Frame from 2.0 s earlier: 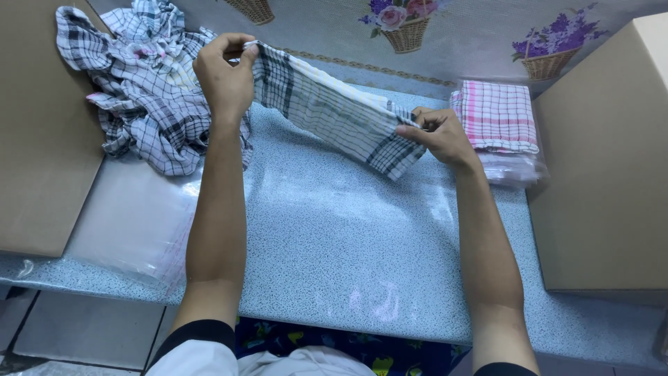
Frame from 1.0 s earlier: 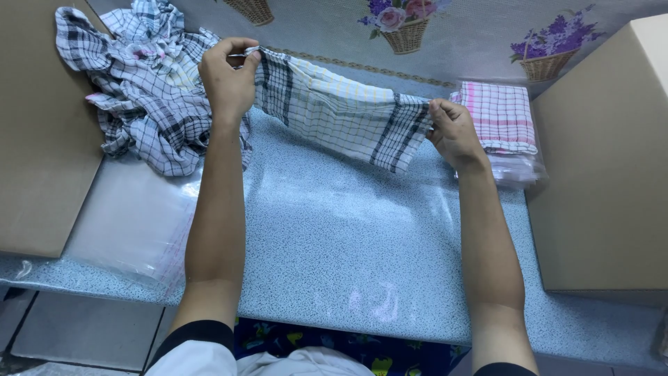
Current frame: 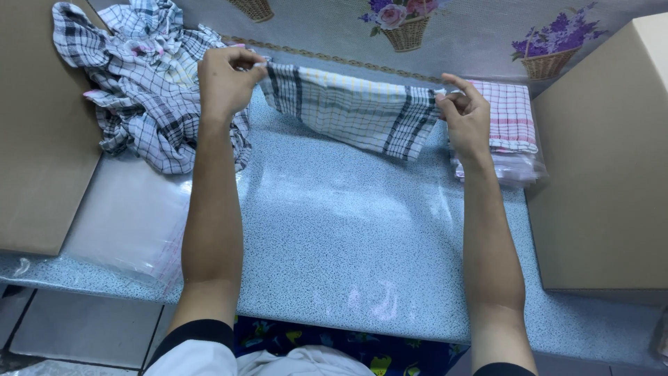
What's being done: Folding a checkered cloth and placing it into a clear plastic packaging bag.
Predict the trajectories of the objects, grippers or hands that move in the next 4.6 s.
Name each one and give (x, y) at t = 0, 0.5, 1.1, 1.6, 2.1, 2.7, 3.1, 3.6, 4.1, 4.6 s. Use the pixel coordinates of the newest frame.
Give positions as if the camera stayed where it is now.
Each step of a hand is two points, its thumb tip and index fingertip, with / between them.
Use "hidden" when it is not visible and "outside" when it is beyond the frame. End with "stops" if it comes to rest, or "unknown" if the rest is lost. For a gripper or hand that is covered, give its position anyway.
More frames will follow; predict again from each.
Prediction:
black and white checkered cloth: (350, 109) (364, 81) (337, 139) (338, 137) (334, 139) (329, 140) (328, 144) (332, 151) (325, 148) (348, 160)
left hand: (265, 71)/(264, 62) (269, 46)/(272, 34) (305, 106)/(304, 93) (349, 129)/(328, 104) (337, 124)/(331, 99) (397, 171)/(397, 171) (366, 158)/(369, 152) (341, 145)/(334, 138) (284, 111)/(283, 111) (356, 119)/(356, 103)
right hand: (438, 95)/(443, 74) (461, 86)/(466, 78) (394, 134)/(393, 120) (355, 145)/(365, 125) (403, 134)/(405, 119) (409, 133)/(409, 112) (393, 117)/(399, 112) (376, 136)/(375, 125) (368, 149)/(364, 140) (359, 133)/(370, 108)

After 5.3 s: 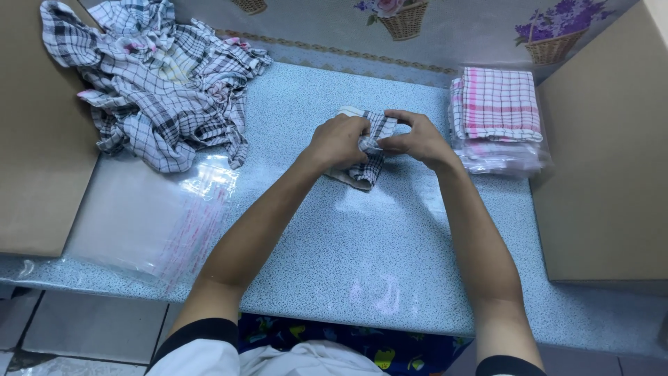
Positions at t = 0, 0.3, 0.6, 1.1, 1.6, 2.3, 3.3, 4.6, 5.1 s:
black and white checkered cloth: (363, 149) (364, 142) (360, 157) (359, 150) (359, 145) (357, 148) (355, 153) (356, 144) (387, 134)
clear plastic packaging bag: hidden hidden hidden hidden hidden hidden hidden (305, 112) (291, 100)
left hand: (362, 157)/(364, 140) (369, 189)/(381, 176) (363, 134)/(373, 126) (369, 179)/(367, 124) (383, 185)/(365, 118) (361, 109)/(356, 86) (368, 117)/(354, 105) (279, 122)/(281, 115) (318, 129)/(319, 110)
right hand: (376, 147)/(384, 116) (381, 158)/(390, 120) (386, 143)/(393, 112) (381, 183)/(370, 171) (373, 114)/(382, 89) (345, 143)/(361, 117) (350, 136)/(360, 116) (371, 144)/(397, 112) (408, 131)/(412, 106)

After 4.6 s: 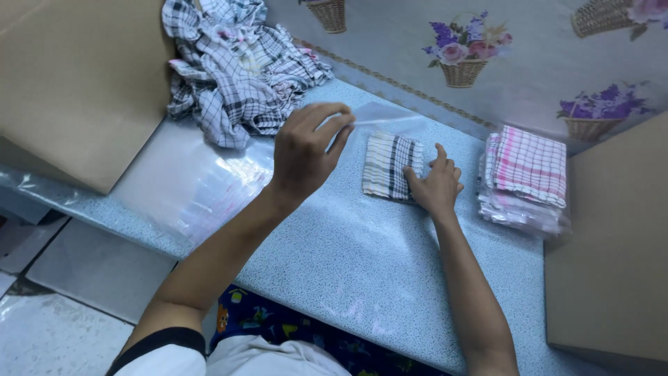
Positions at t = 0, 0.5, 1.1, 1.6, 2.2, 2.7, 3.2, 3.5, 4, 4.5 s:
black and white checkered cloth: (392, 166) (425, 164) (422, 158) (426, 152) (417, 153) (407, 164) (407, 165) (403, 167) (405, 186) (410, 192)
clear plastic packaging bag: (374, 121) (346, 112) (384, 116) (379, 76) (352, 129) (357, 129) (367, 110) (382, 114) (384, 119) (402, 123)
left hand: (348, 124)/(353, 118) (362, 144)/(367, 127) (389, 122)/(389, 117) (375, 74)/(368, 67) (386, 155)/(388, 147) (383, 156)/(382, 144) (397, 141)/(399, 134) (407, 146)/(410, 140) (405, 153)/(412, 147) (409, 167)/(426, 150)
right hand: (407, 170)/(438, 147) (444, 166)/(454, 145) (402, 173)/(421, 156) (427, 160)/(428, 153) (424, 164)/(415, 149) (408, 173)/(401, 156) (407, 174)/(397, 155) (398, 178)/(395, 158) (419, 165)/(426, 148) (423, 164)/(443, 145)

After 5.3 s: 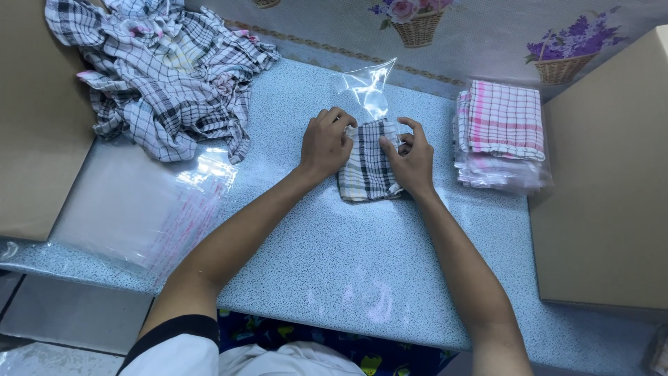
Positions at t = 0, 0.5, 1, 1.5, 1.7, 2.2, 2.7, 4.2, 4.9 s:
black and white checkered cloth: (371, 162) (367, 163) (379, 163) (380, 161) (378, 160) (377, 158) (391, 160) (396, 125) (400, 142)
clear plastic packaging bag: (365, 100) (368, 118) (369, 132) (367, 139) (357, 135) (352, 137) (351, 137) (366, 146) (382, 173)
left hand: (342, 135)/(354, 127) (337, 127)/(347, 127) (363, 139)/(370, 127) (358, 135)/(366, 132) (357, 134)/(360, 129) (360, 140)/(363, 128) (359, 145)/(363, 131) (355, 108)/(359, 85) (384, 130)/(387, 109)
right hand: (384, 139)/(399, 121) (384, 138)/(395, 124) (401, 142)/(405, 120) (399, 136)/(404, 119) (386, 132)/(407, 114) (374, 166)/(370, 146) (372, 175)/(359, 140) (386, 147)/(415, 88) (406, 120)/(430, 107)

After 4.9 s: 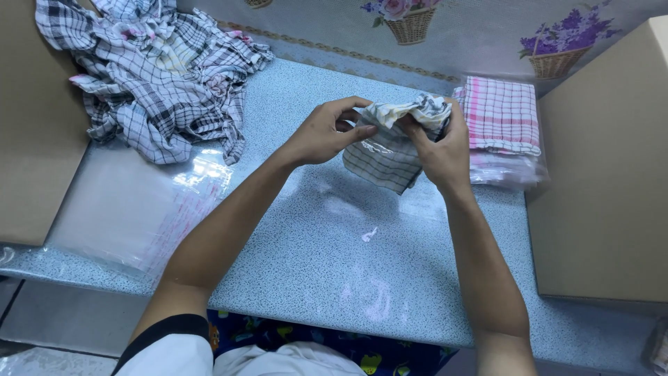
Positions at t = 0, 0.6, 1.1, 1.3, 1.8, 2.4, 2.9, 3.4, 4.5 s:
black and white checkered cloth: (392, 141) (383, 137) (382, 137) (381, 140) (379, 128) (377, 165) (375, 161) (379, 194) (370, 152)
clear plastic packaging bag: (376, 172) (370, 167) (375, 152) (375, 152) (377, 140) (377, 162) (377, 157) (380, 188) (375, 148)
left hand: (377, 129)/(379, 108) (376, 120)/(380, 100) (380, 121)/(385, 97) (374, 110)/(382, 99) (370, 101)/(376, 85) (372, 108)/(372, 104) (370, 115)/(368, 118) (368, 171)/(362, 156) (376, 113)/(375, 108)
right hand: (398, 118)/(422, 105) (409, 121)/(416, 106) (405, 123)/(409, 116) (413, 117)/(405, 120) (408, 131)/(418, 106) (415, 127)/(417, 136) (418, 132)/(420, 148) (408, 141)/(401, 154) (398, 159)/(408, 142)

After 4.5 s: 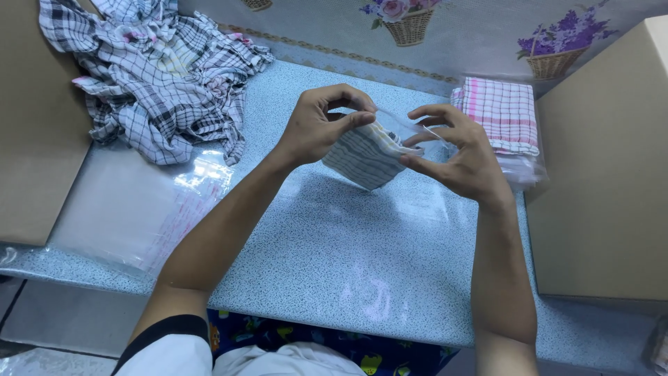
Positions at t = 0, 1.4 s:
black and white checkered cloth: (367, 153) (359, 139)
clear plastic packaging bag: (373, 148) (359, 139)
left hand: (374, 114)/(373, 109) (366, 155)/(363, 127)
right hand: (395, 159)/(405, 143) (365, 154)/(363, 135)

